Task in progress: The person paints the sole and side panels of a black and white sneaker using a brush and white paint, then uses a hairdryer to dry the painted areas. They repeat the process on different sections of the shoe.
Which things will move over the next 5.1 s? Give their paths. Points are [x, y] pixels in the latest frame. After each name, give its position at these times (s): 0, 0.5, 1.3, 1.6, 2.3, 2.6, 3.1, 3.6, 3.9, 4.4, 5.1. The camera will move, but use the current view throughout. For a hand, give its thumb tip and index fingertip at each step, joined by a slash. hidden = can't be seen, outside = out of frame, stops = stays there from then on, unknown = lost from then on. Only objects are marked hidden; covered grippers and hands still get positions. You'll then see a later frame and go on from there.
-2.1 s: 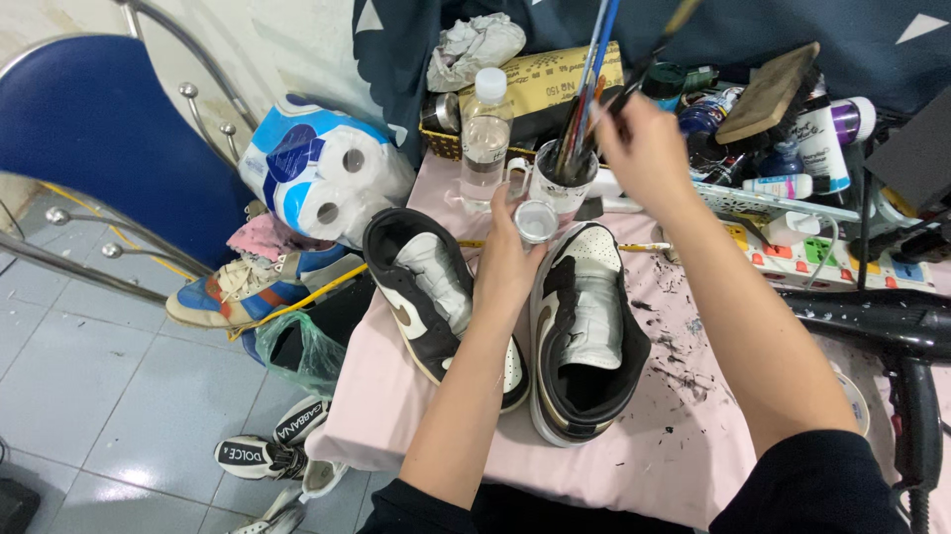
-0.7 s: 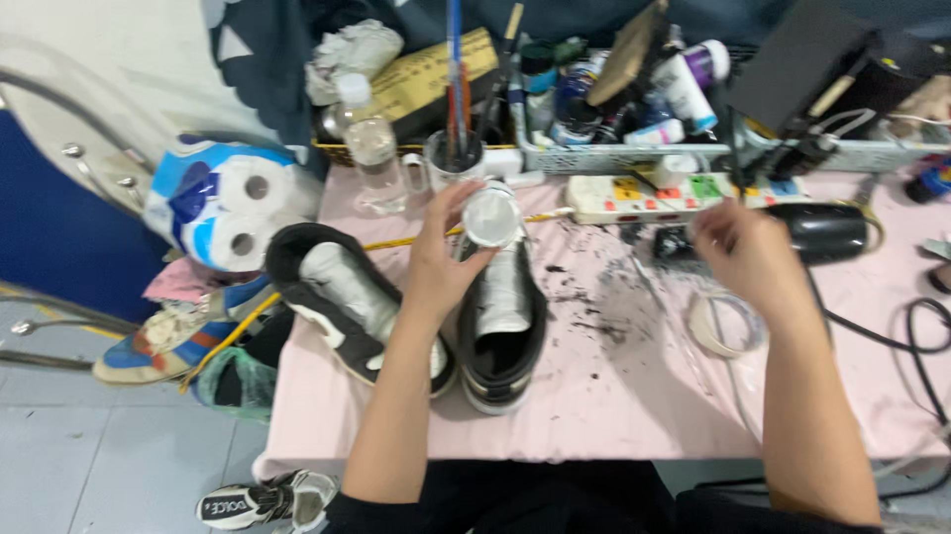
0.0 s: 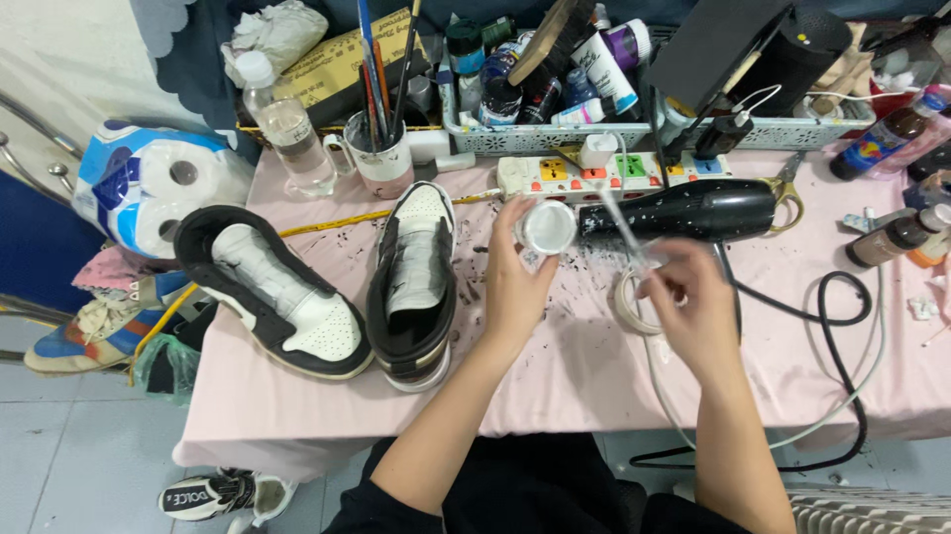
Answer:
thin metal stirring tool: [632, 242] [624, 184] [616, 237] stops
left hand: [558, 254]/[520, 197] [550, 245]/[512, 202] [555, 250]/[521, 206] [554, 250]/[520, 204] [553, 251]/[524, 207] [554, 252]/[524, 207] [557, 251]/[527, 209] [558, 253]/[531, 208] [557, 255]/[530, 210] [559, 255]/[533, 211] [561, 258]/[539, 213]
right hand: [648, 278]/[653, 260] [673, 217]/[654, 201] [592, 238]/[597, 235] [593, 236]/[598, 235] [596, 239]/[601, 236] [595, 241]/[600, 240] [592, 237]/[597, 237] [593, 236]/[601, 237] stops

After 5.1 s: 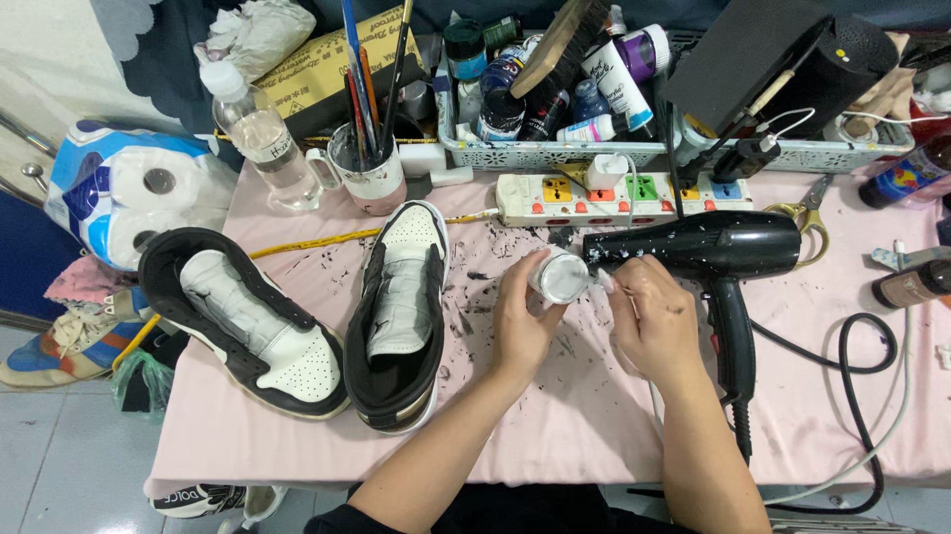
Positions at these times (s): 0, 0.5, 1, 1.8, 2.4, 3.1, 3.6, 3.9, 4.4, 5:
small jar of white paint: [560, 277] [559, 276] [555, 274] [562, 278] [568, 282] [588, 295] [564, 283] [547, 285] stops
thin metal stirring tool: [624, 289] [622, 297] [626, 301] [630, 287] [654, 293] [684, 279] [686, 281] [640, 302] [614, 311] [611, 315]
left hand: [565, 299]/[542, 251] [561, 297]/[541, 250] [561, 294]/[536, 248] [569, 298]/[547, 249] [577, 307]/[547, 259] [597, 330]/[573, 268] [550, 307]/[540, 255] [504, 266]/[539, 254] [497, 267]/[531, 257] [499, 266]/[539, 252]
right hand: [607, 286]/[615, 287] [606, 287]/[611, 289] [609, 293]/[613, 291] [611, 290]/[617, 289] [628, 275]/[635, 284] [686, 257]/[677, 282] [675, 263]/[670, 282] [621, 295]/[626, 305] [595, 303]/[606, 306] [587, 309]/[597, 312]

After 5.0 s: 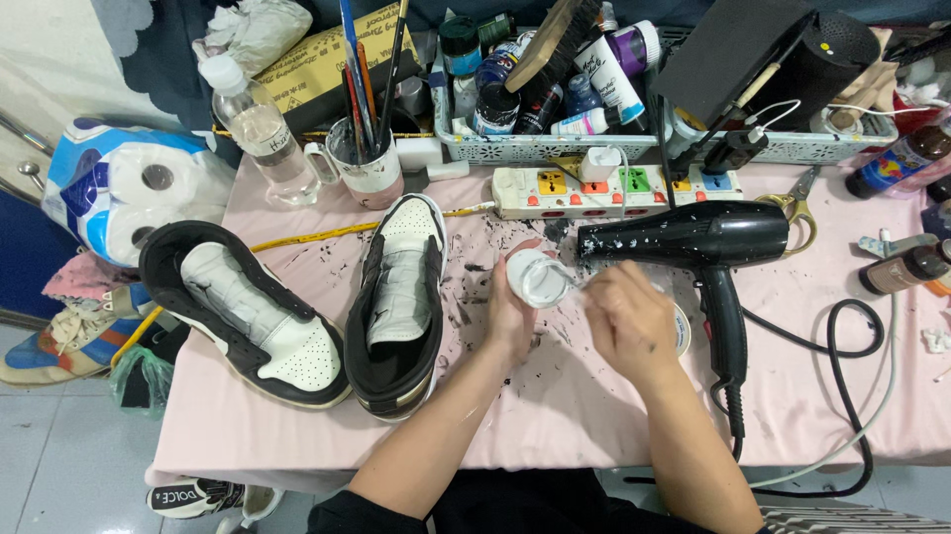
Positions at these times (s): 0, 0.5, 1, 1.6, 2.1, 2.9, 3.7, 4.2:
thin metal stirring tool: [606, 303] [600, 309] [600, 325] [598, 312] [598, 312] [594, 313] [597, 302] [601, 302]

